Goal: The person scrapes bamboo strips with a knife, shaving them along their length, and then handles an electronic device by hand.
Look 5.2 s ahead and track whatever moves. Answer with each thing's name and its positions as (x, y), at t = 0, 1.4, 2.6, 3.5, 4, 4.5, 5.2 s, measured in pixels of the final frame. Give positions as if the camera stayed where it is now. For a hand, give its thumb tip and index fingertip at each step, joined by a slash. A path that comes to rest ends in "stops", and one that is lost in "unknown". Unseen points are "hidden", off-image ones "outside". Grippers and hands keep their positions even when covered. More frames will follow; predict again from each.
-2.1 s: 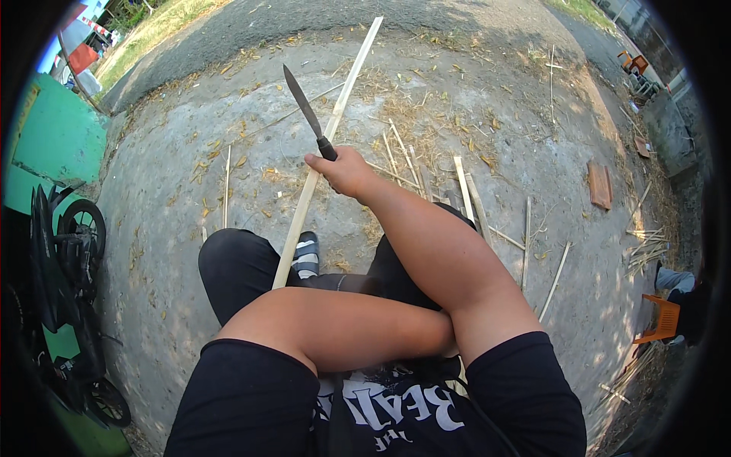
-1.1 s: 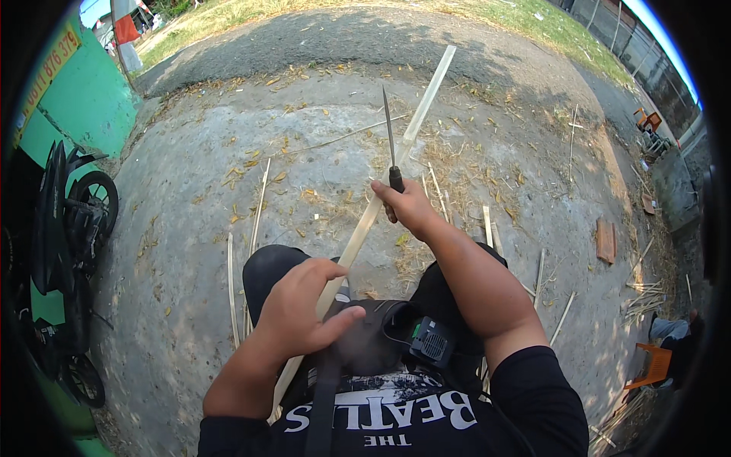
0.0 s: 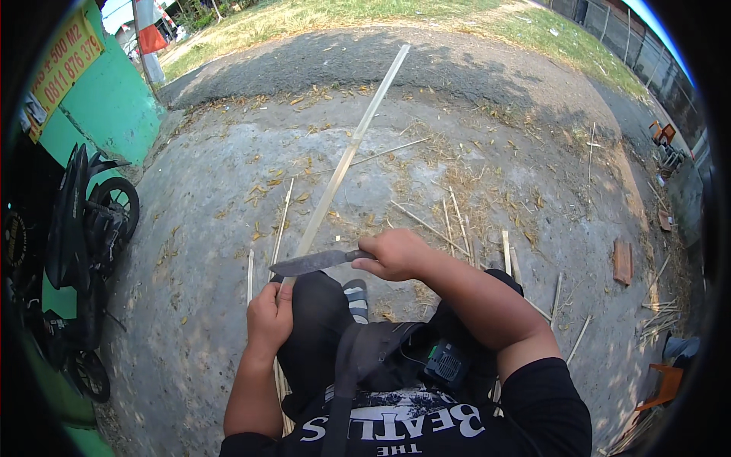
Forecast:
large knife with dark handle: (326, 259) (332, 236) (327, 243) (329, 247) (325, 244) (318, 261) (351, 217)
long flat bamboo strip: (320, 213) (354, 203) (334, 213) (328, 210) (326, 209) (342, 223) (328, 223)
left hand: (288, 285)/(286, 293) (304, 280)/(299, 287) (300, 278)/(294, 284) (300, 276)/(295, 282) (301, 275)/(294, 280) (305, 279)/(300, 278) (300, 278)/(296, 285)
right hand: (356, 261)/(372, 250) (360, 245)/(376, 237) (358, 248)/(377, 243) (356, 255)/(372, 245) (354, 253)/(371, 242) (359, 263)/(365, 253) (378, 236)/(385, 231)

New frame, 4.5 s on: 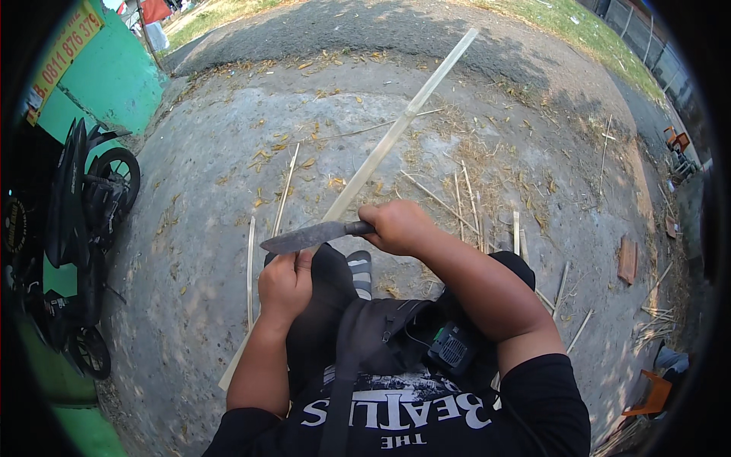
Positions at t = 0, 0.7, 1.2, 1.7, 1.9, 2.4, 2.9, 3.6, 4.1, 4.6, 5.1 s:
large knife with dark handle: (322, 232) (359, 186) (342, 201) (391, 141) (395, 140) (386, 146) (368, 172) (364, 179) (385, 192) (376, 195) (382, 189)
long flat bamboo strip: (349, 192) (335, 192) (344, 188) (331, 185) (316, 172) (346, 176) (304, 198) (298, 209) (309, 222) (304, 220) (310, 214)
small black electronic device with green connector: (451, 348) (451, 348) (451, 348) (451, 348) (451, 348) (451, 348) (455, 356) (504, 399) (489, 403) (489, 403) hidden
left hand: (308, 252)/(302, 251) (302, 251)/(298, 257) (303, 254)/(299, 259) (297, 246)/(295, 255) (302, 237)/(296, 246) (381, 216)/(353, 202) (339, 228)/(318, 221) (331, 239)/(312, 231) (345, 250)/(324, 239) (338, 254)/(317, 243) (341, 249)/(322, 237)
right hand: (365, 236)/(373, 225) (388, 208)/(395, 203) (379, 204)/(394, 203) (403, 176)/(412, 178) (394, 189)/(402, 187) (362, 181)/(351, 178) (454, 341)/(437, 302) (495, 420)/(515, 363) (511, 382)/(527, 347) (454, 337)/(444, 328) (525, 392)/(516, 378)

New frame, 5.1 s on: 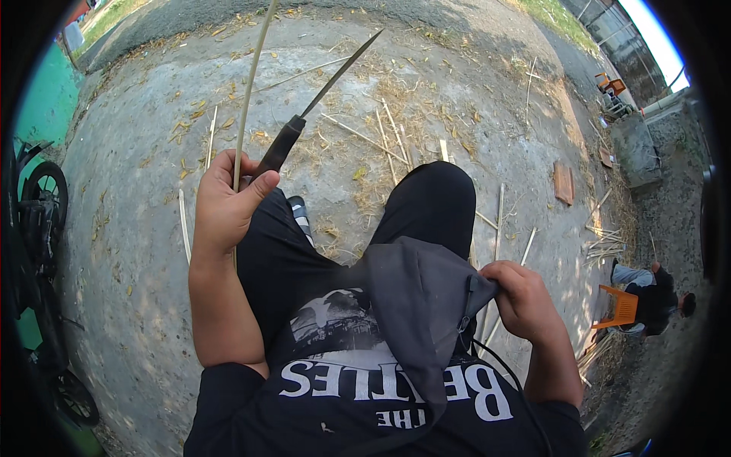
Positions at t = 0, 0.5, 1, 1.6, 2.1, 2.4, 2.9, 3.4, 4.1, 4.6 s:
large knife with dark handle: (311, 106) (314, 102) (346, 135) (321, 126) (320, 124) (330, 120) (341, 120) (343, 126) (246, 167) (259, 169)
long flat bamboo strip: (240, 143) (241, 139) (268, 144) (258, 116) (256, 114) (264, 119) (264, 127) (283, 116) (236, 164) (268, 183)
left hand: (276, 173)/(254, 166) (277, 170)/(254, 161) (299, 200)/(272, 182) (287, 190)/(262, 177) (285, 187)/(258, 175) (290, 183)/(263, 169) (294, 185)/(268, 168) (306, 183)/(282, 177) (219, 268)/(226, 288) (237, 275)/(230, 296)
right hand: (498, 291)/(485, 277) (540, 336)/(536, 325) (504, 344)/(503, 340) (415, 435)/(391, 429) outside/(381, 442) outside/(308, 444) (321, 361)/(320, 348) (315, 163)/(300, 165) (294, 161)/(305, 152) (300, 161)/(315, 156)

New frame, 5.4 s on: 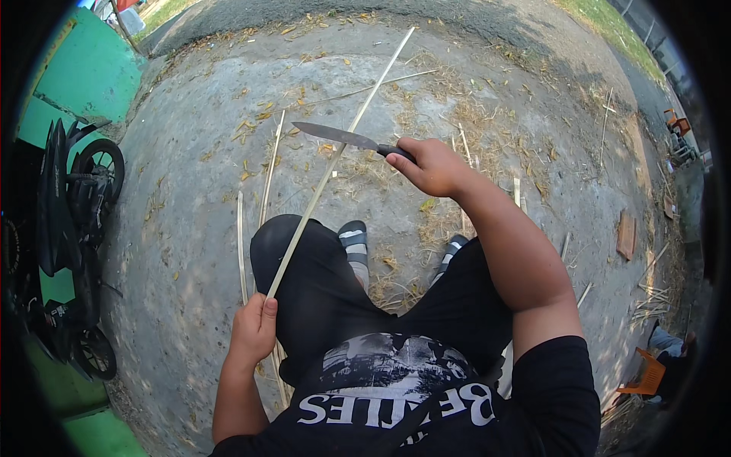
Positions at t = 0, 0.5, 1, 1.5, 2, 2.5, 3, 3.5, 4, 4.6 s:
large knife with dark handle: (359, 141) (334, 188) (326, 205) (330, 204) (319, 195) (317, 200) (334, 176) (347, 154) (331, 186) (320, 187)
long flat bamboo strip: (313, 202) (313, 203) (311, 218) (313, 197) (306, 186) (314, 196) (316, 181) (314, 175) stops
left hand: (273, 298)/(268, 314) (283, 298)/(271, 311) (283, 297)/(271, 308) (277, 286)/(264, 295) (276, 274)/(270, 288) (282, 275)/(272, 286) (278, 276)/(270, 287) (277, 273)/(268, 285) stops
right hand: (382, 166)/(400, 170) (374, 197)/(390, 194) (366, 203)/(382, 198) (363, 207)/(381, 200) (353, 210)/(371, 200) (358, 200)/(378, 192) (370, 189)/(389, 186) (377, 177)/(390, 177) (364, 197)/(384, 186) (355, 203)/(374, 192)

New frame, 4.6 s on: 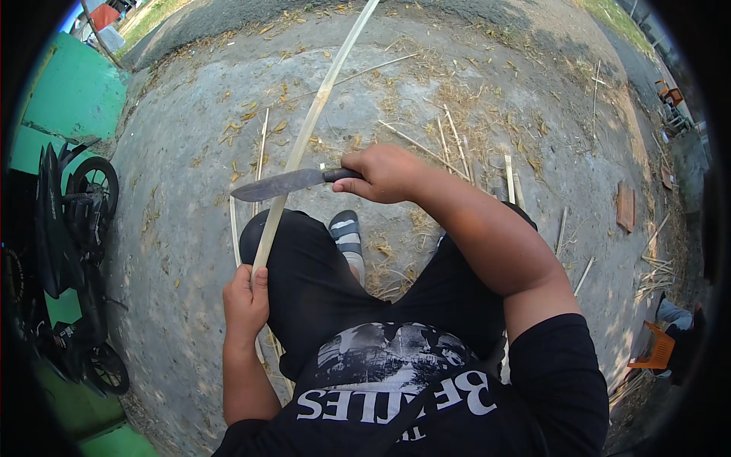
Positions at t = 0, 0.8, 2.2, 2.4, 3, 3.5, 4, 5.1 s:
large knife with dark handle: (302, 179) (439, 129) (517, 333) (533, 323) (555, 271) (380, 175) (328, 185) (346, 180)
long flat bamboo strip: (292, 166) (266, 190) (273, 176) (274, 177) (282, 175) (363, 233) (354, 219) (339, 220)
left hand: (264, 267)/(258, 281) (250, 268)/(254, 285) (252, 253)/(257, 268) (252, 253)/(257, 267) (258, 258)/(263, 273) (311, 271)/(293, 272) (282, 412)/(279, 405) outside
right hand: (337, 191)/(357, 180) (474, 171)/(482, 184) (496, 362)/(492, 359) (501, 356)/(502, 353) (526, 308)/(530, 301) (418, 227)/(413, 186) (378, 228)/(380, 200) (378, 227)/(386, 205)

